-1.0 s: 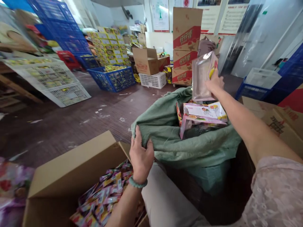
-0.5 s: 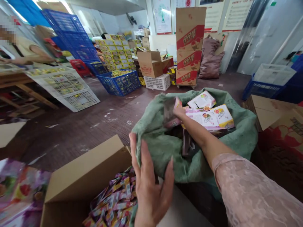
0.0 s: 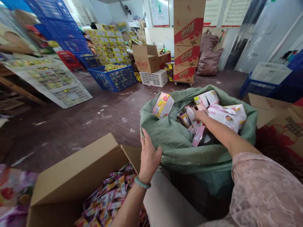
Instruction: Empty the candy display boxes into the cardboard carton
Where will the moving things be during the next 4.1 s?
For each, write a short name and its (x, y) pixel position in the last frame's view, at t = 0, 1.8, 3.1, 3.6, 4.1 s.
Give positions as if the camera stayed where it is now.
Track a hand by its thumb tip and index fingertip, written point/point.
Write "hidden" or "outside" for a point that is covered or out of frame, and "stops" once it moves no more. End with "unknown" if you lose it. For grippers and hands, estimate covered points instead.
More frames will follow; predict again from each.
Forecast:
green woven sack: (196, 142) hidden (158, 152) stops
right hand: (192, 120)/(192, 108) outside (52, 222)/(77, 205) (65, 204)/(84, 201) (72, 207)/(87, 191)

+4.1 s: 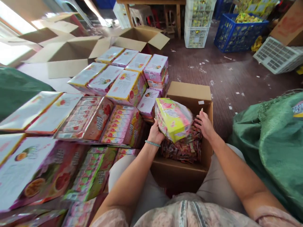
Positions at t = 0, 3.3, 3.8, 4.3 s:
clear-front display box of pink-red candy: hidden outside outside (96, 226)
left hand: (159, 117)/(165, 114) (101, 215)/(81, 211) (103, 210)/(103, 213) (106, 213)/(110, 210)

